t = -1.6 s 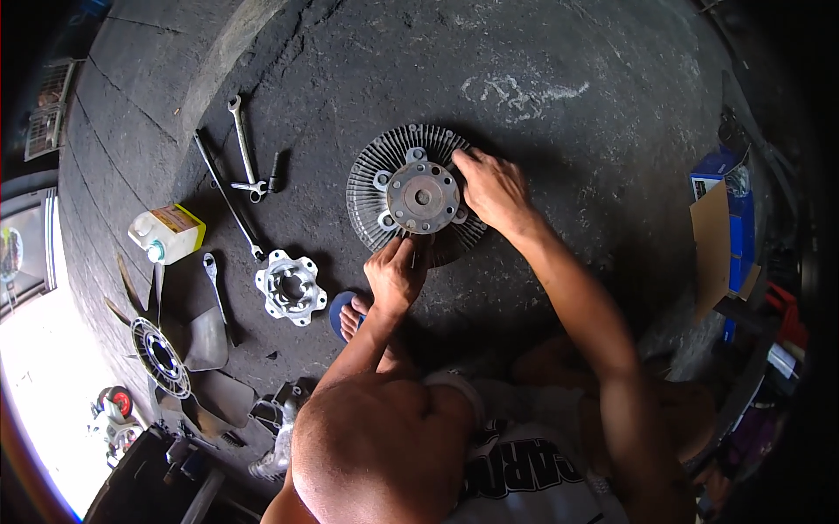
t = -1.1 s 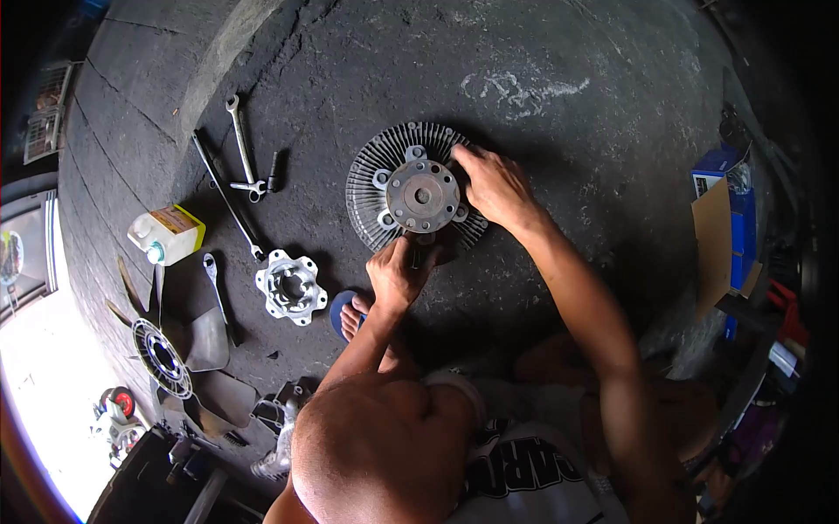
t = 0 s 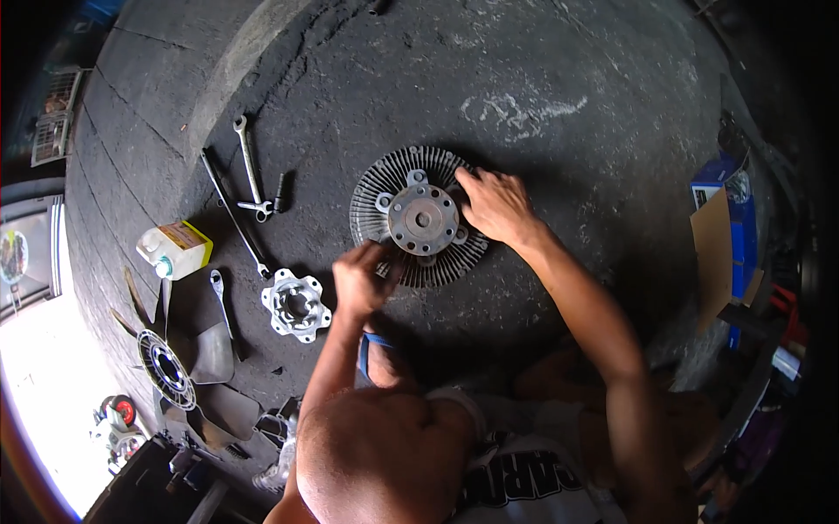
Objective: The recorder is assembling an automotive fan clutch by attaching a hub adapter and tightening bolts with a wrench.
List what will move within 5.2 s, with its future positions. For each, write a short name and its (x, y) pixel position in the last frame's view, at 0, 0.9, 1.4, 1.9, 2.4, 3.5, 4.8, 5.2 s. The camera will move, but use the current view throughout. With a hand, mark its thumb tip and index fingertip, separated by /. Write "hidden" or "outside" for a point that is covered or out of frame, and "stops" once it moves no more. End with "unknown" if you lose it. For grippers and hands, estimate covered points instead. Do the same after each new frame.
finned round fan clutch: (419, 216) (429, 218) (424, 215) (430, 216) stops
left hand: (390, 257)/(389, 247) (383, 218)/(387, 198) (376, 215)/(378, 197) (387, 214)/(386, 189) (397, 209)/(399, 192) (408, 208)/(403, 179) stops
right hand: (475, 200)/(465, 176) (480, 203)/(461, 190) (454, 185)/(441, 172) (438, 177)/(425, 166) (424, 168)/(441, 157) (427, 165)/(435, 139) (436, 166)/(444, 138) (433, 168)/(442, 139)

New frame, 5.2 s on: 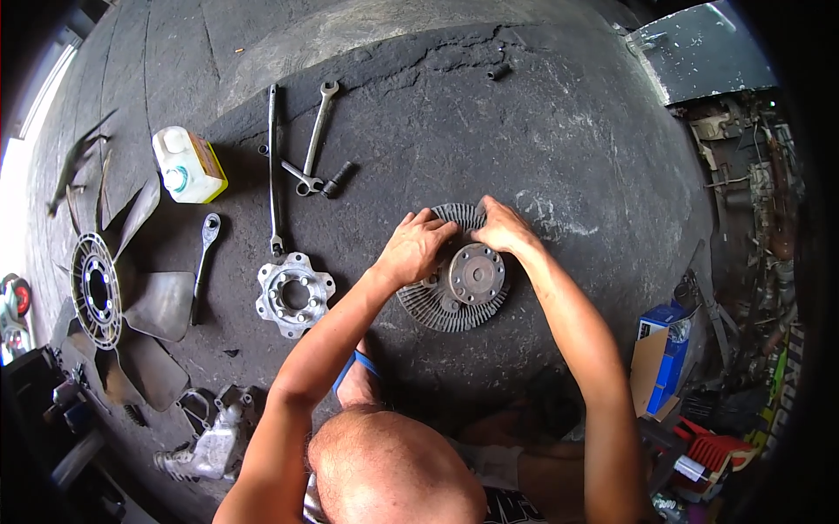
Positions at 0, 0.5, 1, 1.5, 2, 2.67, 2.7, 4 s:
silver lobed hub adapter with bolts: (295, 295) (295, 295) (295, 295) (295, 295) (295, 295) (298, 289) (298, 290) (414, 233)
left hand: (441, 258)/(455, 230) (445, 253)/(457, 212) (440, 253)/(455, 222) (432, 267)/(432, 242) (377, 297)/(374, 271) (329, 312)/(278, 256) (326, 310)/(271, 257) (381, 210)/(355, 211)
right hand: (471, 230)/(485, 209) (473, 230)/(486, 210) (477, 227)/(489, 209) (477, 225)/(490, 212) (480, 224)/(490, 213) (472, 232)/(491, 201) (470, 233)/(489, 200) (461, 216)/(462, 208)

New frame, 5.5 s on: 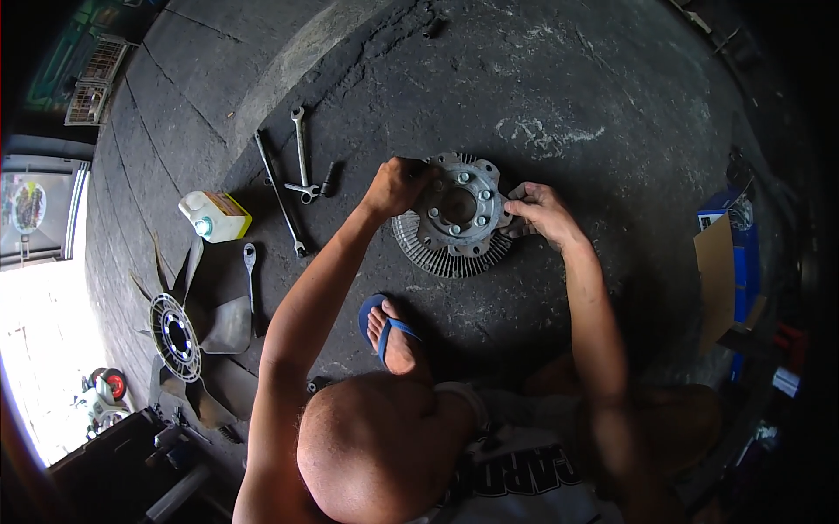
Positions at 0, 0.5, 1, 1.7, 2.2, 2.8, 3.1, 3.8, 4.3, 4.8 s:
left hand: (434, 169)/(430, 173) (437, 175)/(432, 181) (436, 177)/(430, 176) (465, 258)/(444, 168) (475, 257)/(452, 170) (489, 255)/(462, 167) (490, 258)/(458, 171) (491, 259)/(457, 172) (488, 259)/(453, 173) (482, 258)/(444, 174)
right hand: (504, 204)/(507, 204) (507, 208)/(511, 204) (486, 199)/(498, 191) (505, 202)/(515, 184) (516, 200)/(520, 187) (524, 194)/(531, 182) (519, 192)/(527, 180) (520, 194)/(534, 182) (483, 179)/(498, 164) (484, 180)/(511, 170)

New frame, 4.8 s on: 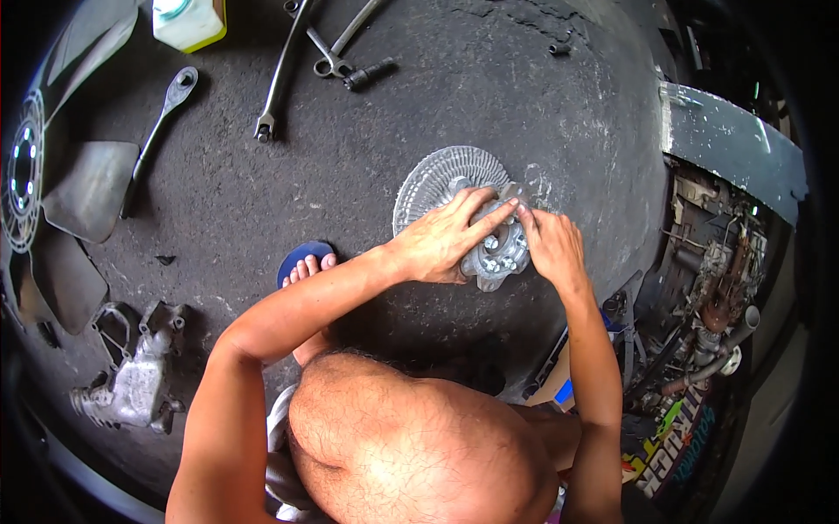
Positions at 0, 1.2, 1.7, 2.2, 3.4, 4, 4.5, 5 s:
left hand: (463, 278)/(513, 200) (461, 155)/(458, 148) (463, 200)/(434, 205) (457, 194)/(438, 191) (483, 223)/(503, 208) (478, 225)/(494, 207) (460, 251)/(474, 230) (457, 250)/(478, 226)
right hand: (515, 217)/(534, 226) (508, 222)/(519, 213) (504, 221)/(512, 217) (495, 218)/(507, 222) (496, 218)/(508, 210) (498, 217)/(509, 204) (488, 214)/(491, 203) (479, 211)/(487, 195)

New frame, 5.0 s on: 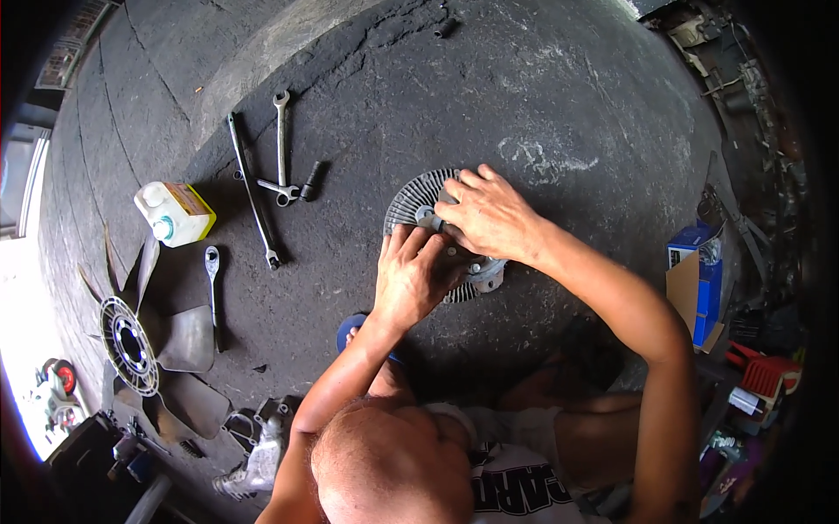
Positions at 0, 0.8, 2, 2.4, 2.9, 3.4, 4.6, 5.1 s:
left hand: (450, 268)/(449, 239) (452, 268)/(449, 241) (445, 297)/(440, 208) (447, 295)/(442, 208) (447, 294)/(444, 210) (455, 278)/(450, 235) (470, 275)/(476, 254) (469, 283)/(474, 259)
right hand: (450, 224)/(452, 206) (475, 280)/(480, 262) (476, 272)/(475, 264) (480, 269)/(476, 262) (473, 273)/(484, 259) (473, 276)/(479, 256) (496, 264)/(502, 247) (500, 259)/(511, 248)

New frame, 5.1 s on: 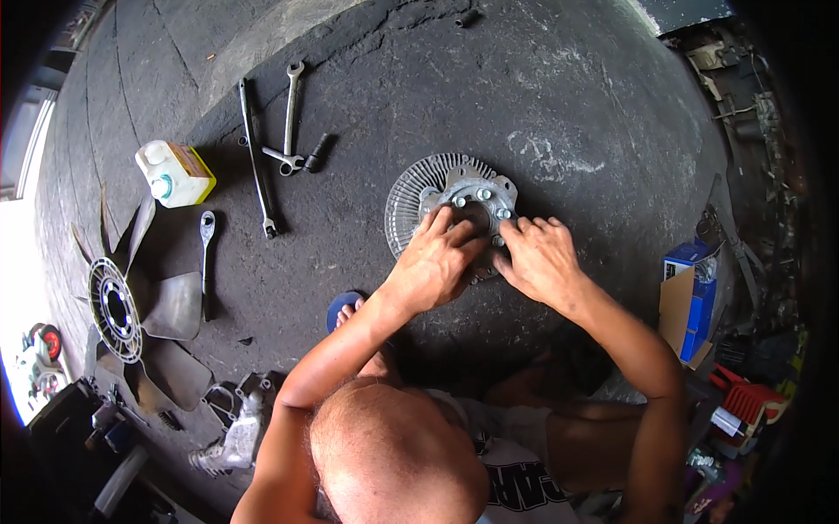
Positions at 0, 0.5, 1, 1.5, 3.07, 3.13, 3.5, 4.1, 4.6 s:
left hand: (468, 269)/(476, 245) (476, 262)/(474, 235) (465, 222)/(448, 206) (454, 210)/(457, 194) (451, 214)/(466, 196) (448, 216)/(463, 196) (448, 218)/(462, 199) (448, 215)/(468, 190) (454, 220)/(465, 198)
right hand: (502, 248)/(513, 238) (496, 251)/(507, 240) (491, 244)/(504, 238) (488, 246)/(504, 237) (459, 262)/(469, 242) (456, 261)/(471, 246) (458, 254)/(470, 241) stops

